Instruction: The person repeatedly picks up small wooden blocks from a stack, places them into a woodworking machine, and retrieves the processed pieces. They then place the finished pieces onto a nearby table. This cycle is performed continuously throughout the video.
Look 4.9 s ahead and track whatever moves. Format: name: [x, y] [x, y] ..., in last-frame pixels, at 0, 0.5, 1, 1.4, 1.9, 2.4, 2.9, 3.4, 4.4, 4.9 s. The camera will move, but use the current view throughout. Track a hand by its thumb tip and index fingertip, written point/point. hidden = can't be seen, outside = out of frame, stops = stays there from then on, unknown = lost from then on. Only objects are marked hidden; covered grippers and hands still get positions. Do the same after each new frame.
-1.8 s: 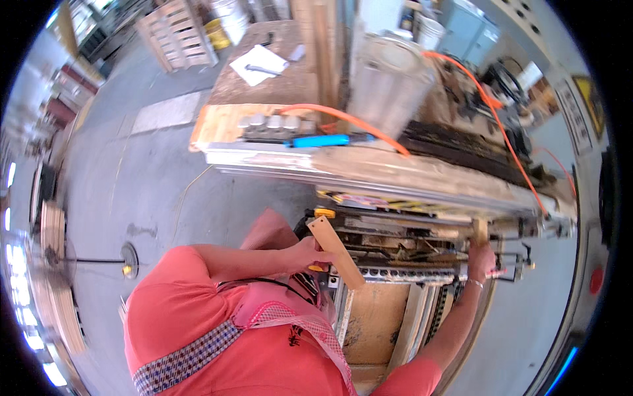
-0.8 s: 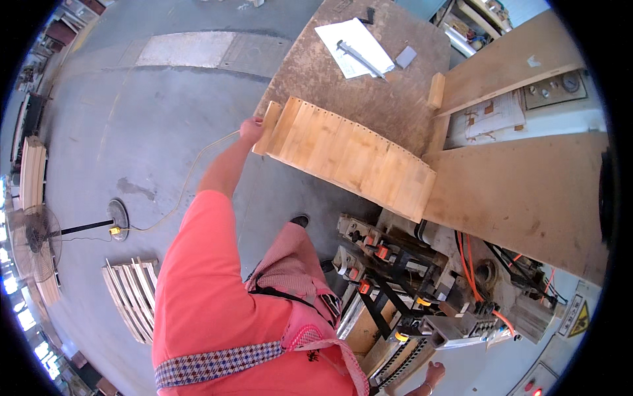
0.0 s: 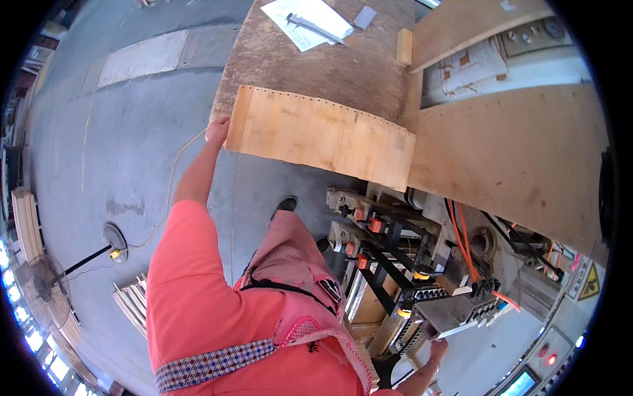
small wooden block: [237, 118] [225, 114] hidden hidden hidden hidden hidden hidden hidden hidden
small wooden block: hidden [489, 285] [491, 268] [489, 264] [487, 261] [487, 260] [486, 259] [486, 258] [491, 284] [491, 283]
left hand: [229, 121]/[228, 116] [251, 186]/[250, 181] [417, 305]/[429, 298] [413, 304]/[424, 294] [410, 303]/[422, 292] [407, 303]/[420, 292] [406, 303]/[419, 292] [406, 305]/[421, 293] [410, 291]/[427, 285] [415, 279]/[431, 273]
right hand: [436, 340]/[437, 340] [470, 313]/[472, 314] [484, 275]/[490, 275] [484, 273]/[487, 275] [482, 272]/[485, 274] [483, 273]/[485, 273] [483, 272]/[486, 273] [484, 271]/[485, 272] [483, 292]/[491, 296] [313, 394]/[312, 395]

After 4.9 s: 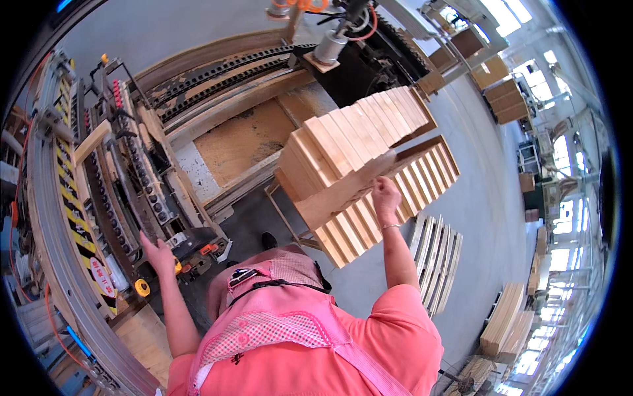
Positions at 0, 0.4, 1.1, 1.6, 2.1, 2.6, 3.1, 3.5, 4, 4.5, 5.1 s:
small wooden block: [93, 142] [93, 142] [93, 142] [93, 142] [93, 142] [91, 149] [98, 156] [132, 215] [141, 226] stops
small wooden block: hidden [400, 189] [399, 188] [422, 167] [198, 128] [91, 146] [101, 149] [120, 191] [94, 150] stops
left hand: [158, 240]/[141, 230] [150, 241]/[133, 232] [153, 239]/[136, 232] [155, 238]/[139, 232] [165, 239]/[146, 227] [167, 244]/[147, 238] [146, 213]/[128, 213] [140, 210]/[134, 209] [148, 217]/[147, 217] stops
right hand: [375, 182]/[378, 181] [402, 203]/[406, 196] [401, 197]/[405, 192] [416, 181]/[429, 172] [216, 137]/[211, 118] [101, 143]/[101, 135] [117, 144]/[111, 137] [133, 180]/[124, 173] [105, 147]/[103, 137] stops

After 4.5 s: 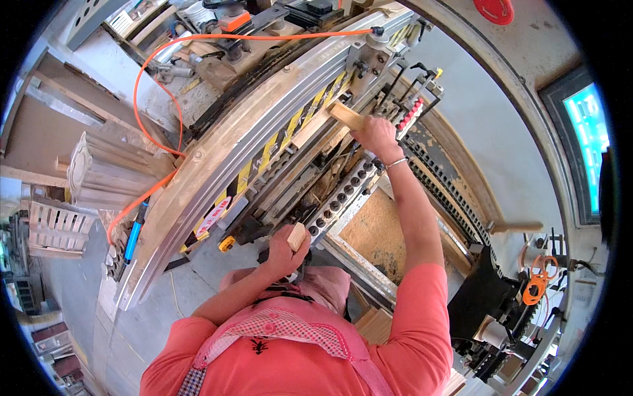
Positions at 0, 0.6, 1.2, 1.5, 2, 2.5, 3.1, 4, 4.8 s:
right hand: [354, 133]/[369, 129] [356, 131]/[366, 123] [352, 127]/[359, 120] stops

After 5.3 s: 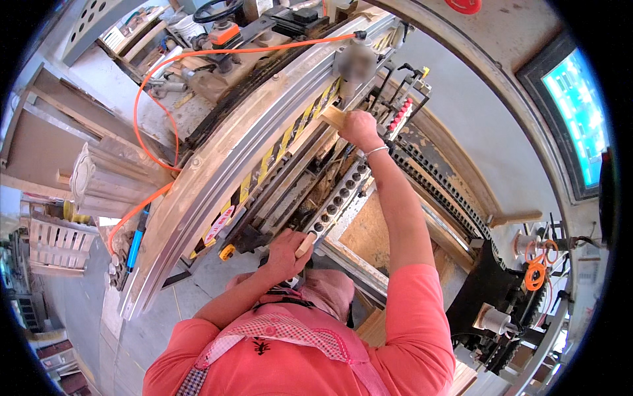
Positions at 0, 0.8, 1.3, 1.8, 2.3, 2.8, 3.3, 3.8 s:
small wooden block: [305, 246] [302, 246] [303, 248] [304, 249] [248, 286] [161, 320] [150, 283] [155, 282]
small wooden block: [336, 119] [341, 114] [340, 114] [343, 113] [347, 114] [350, 126] stops
left hand: [310, 247]/[309, 239] [309, 248]/[307, 239] [308, 250]/[307, 239] [309, 250]/[309, 240] [249, 280]/[249, 274] [156, 319]/[155, 318] [147, 284]/[146, 282] [151, 282]/[151, 280]
right hand: [343, 130]/[351, 125] [347, 128]/[357, 122] [347, 127]/[357, 121] [347, 125]/[356, 119] [348, 120]/[361, 115] [313, 187]/[311, 175] [218, 337]/[213, 327] [185, 339]/[177, 329]

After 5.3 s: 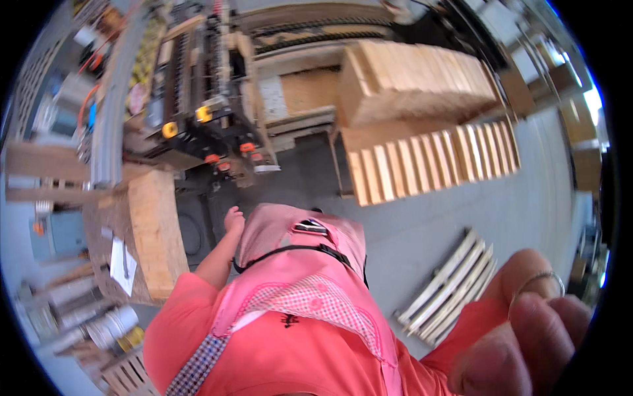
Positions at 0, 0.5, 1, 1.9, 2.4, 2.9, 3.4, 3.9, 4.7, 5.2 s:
small wooden block: [184, 27] [184, 27] [184, 27] [184, 27] [181, 35] [184, 42] [198, 72] stops
small wooden block: hidden hidden [458, 144] [220, 22] [183, 33] [187, 41] [186, 33] [187, 33] [183, 35] [178, 36]
left hand: [239, 217]/[237, 208] [237, 214]/[234, 205] [220, 231]/[216, 224] [213, 95]/[213, 87] [205, 95]/[204, 90] [202, 59]/[194, 61] [211, 71]/[204, 67] [214, 71]/[209, 66] [211, 77]/[206, 73] [210, 74]/[205, 70]
right hand: outside/[503, 387] [502, 170]/[507, 164] [460, 154]/[461, 155] [237, 24]/[233, 12] [193, 34]/[194, 27] [204, 35]/[201, 32] [200, 31]/[198, 25] [195, 35]/[195, 25] [191, 37]/[195, 28] [184, 39]/[188, 30]

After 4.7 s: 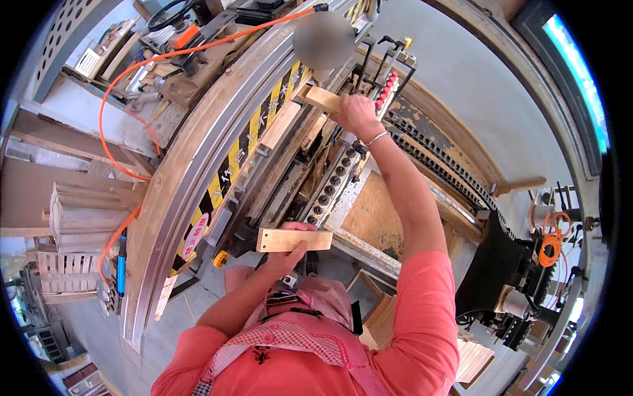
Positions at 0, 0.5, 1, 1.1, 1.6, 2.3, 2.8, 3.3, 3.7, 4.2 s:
left hand: [306, 244]/[305, 230] [308, 243]/[306, 230] [308, 243]/[307, 229] [308, 242]/[307, 228] [307, 242]/[307, 228] [307, 242]/[307, 228] [304, 236]/[307, 222] [293, 234]/[300, 226] [304, 239]/[309, 231] [304, 237]/[310, 232]
right hand: [332, 118]/[346, 106] [322, 112]/[335, 99] [323, 111]/[335, 101] [322, 111]/[335, 99] [330, 112]/[338, 105] [324, 110]/[335, 103] [325, 109]/[335, 101] [324, 109]/[336, 99] stops

